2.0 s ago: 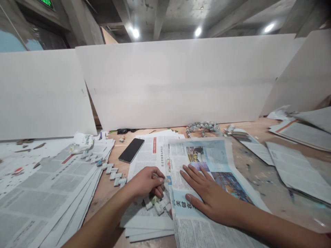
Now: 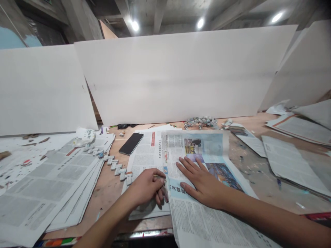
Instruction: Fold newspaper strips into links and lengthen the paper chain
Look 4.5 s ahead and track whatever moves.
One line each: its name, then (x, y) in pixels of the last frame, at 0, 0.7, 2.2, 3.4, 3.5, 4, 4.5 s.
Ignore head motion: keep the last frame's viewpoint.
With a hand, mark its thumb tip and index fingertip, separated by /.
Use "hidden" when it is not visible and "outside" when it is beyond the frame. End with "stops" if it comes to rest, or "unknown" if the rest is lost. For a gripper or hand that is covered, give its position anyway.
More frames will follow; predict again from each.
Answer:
clear plastic triangle ruler: hidden hidden hidden (168, 199) (168, 199) (169, 207) (158, 210)
left hand: (171, 178)/(167, 179) (167, 183)/(169, 179) (168, 188)/(168, 174) (174, 203)/(170, 187) (176, 206)/(171, 189) (176, 210)/(176, 198) (153, 191)/(157, 185)

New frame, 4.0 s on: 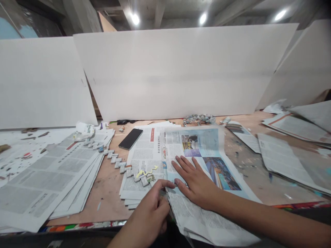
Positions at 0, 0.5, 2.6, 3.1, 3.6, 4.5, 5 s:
newspaper sheet with blue panels and color photos: (207, 179) (207, 179) hidden (202, 178) (200, 162) (221, 149) (185, 136)
newspaper sheet with mostly black text: hidden hidden hidden (183, 216) (183, 216) (154, 164) (149, 153)
clear plastic triangle ruler: (167, 195) (156, 197) (141, 154) (141, 154) (141, 154) hidden hidden
left hand: (173, 198)/(174, 188) (152, 181)/(156, 176) unknown

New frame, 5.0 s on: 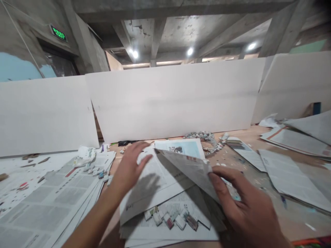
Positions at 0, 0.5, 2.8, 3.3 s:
newspaper sheet with blue panels and color photos: (186, 162) (177, 178) hidden (187, 165)
newspaper sheet with mostly black text: (153, 183) (132, 178) (131, 172) (153, 156)
left hand: (150, 154)/(151, 145) (172, 190)/(176, 191) (141, 191)/(135, 178) (160, 168)/(162, 165)
right hand: (213, 178)/(208, 172) (194, 205)/(184, 197) unknown

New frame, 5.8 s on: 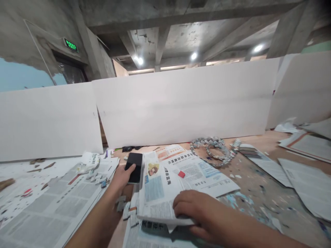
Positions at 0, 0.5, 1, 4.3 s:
newspaper sheet with mostly black text: (181, 183) (184, 148) (199, 158) (208, 162)
black smartphone: (134, 167) (141, 170) (159, 189) (181, 167)
left hand: (136, 164)/(136, 168) (142, 167)/(144, 169) (156, 182)/(152, 180) (134, 159)/(132, 158)
right hand: (191, 226)/(177, 223) (192, 158)/(191, 157) (207, 140)/(191, 155) (190, 171)/(187, 166)

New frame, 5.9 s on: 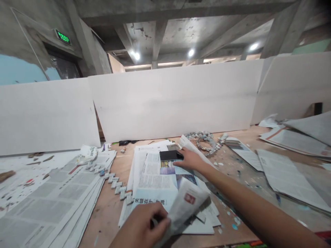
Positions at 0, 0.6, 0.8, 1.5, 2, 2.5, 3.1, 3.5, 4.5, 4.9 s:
newspaper sheet with blue panels and color photos: (173, 193) (163, 164) (158, 154) (158, 183) (157, 205) (163, 204) (164, 200) (163, 197) (187, 194) (191, 195)
left hand: (167, 224)/(167, 229) (141, 164)/(142, 167) (127, 156)/(132, 152) unknown
right hand: (174, 164)/(177, 152) (180, 159)/(178, 151) (179, 157)/(180, 151) (179, 167)/(186, 171) (178, 177)/(182, 175) (174, 178)/(179, 175) (173, 171)/(177, 172) (171, 172)/(178, 171) (215, 147)/(211, 147) (226, 151)/(228, 150)

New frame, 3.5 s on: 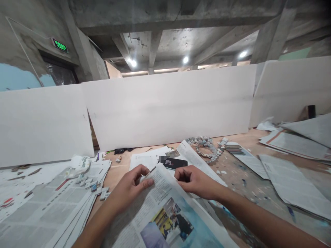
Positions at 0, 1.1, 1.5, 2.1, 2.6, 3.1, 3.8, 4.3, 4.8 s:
newspaper sheet with blue panels and color photos: (163, 217) (190, 219) (195, 221) (143, 245) (153, 230) (162, 244) (159, 245) (161, 245) (177, 236)
left hand: (153, 179)/(149, 178) (110, 208)/(107, 216) (106, 195)/(109, 179) (114, 189)/(119, 195) (159, 187)/(155, 198) (165, 194)/(166, 197) (161, 190)/(163, 196) (162, 196)/(161, 201) (164, 190)/(163, 195)
right hand: (172, 188)/(179, 186) (220, 158)/(215, 157) (232, 163)/(234, 160) (244, 155)/(227, 155) (174, 174)/(177, 179) (177, 170)/(177, 171) (181, 182)/(181, 183) (168, 196)/(166, 200) (174, 190)/(170, 190)

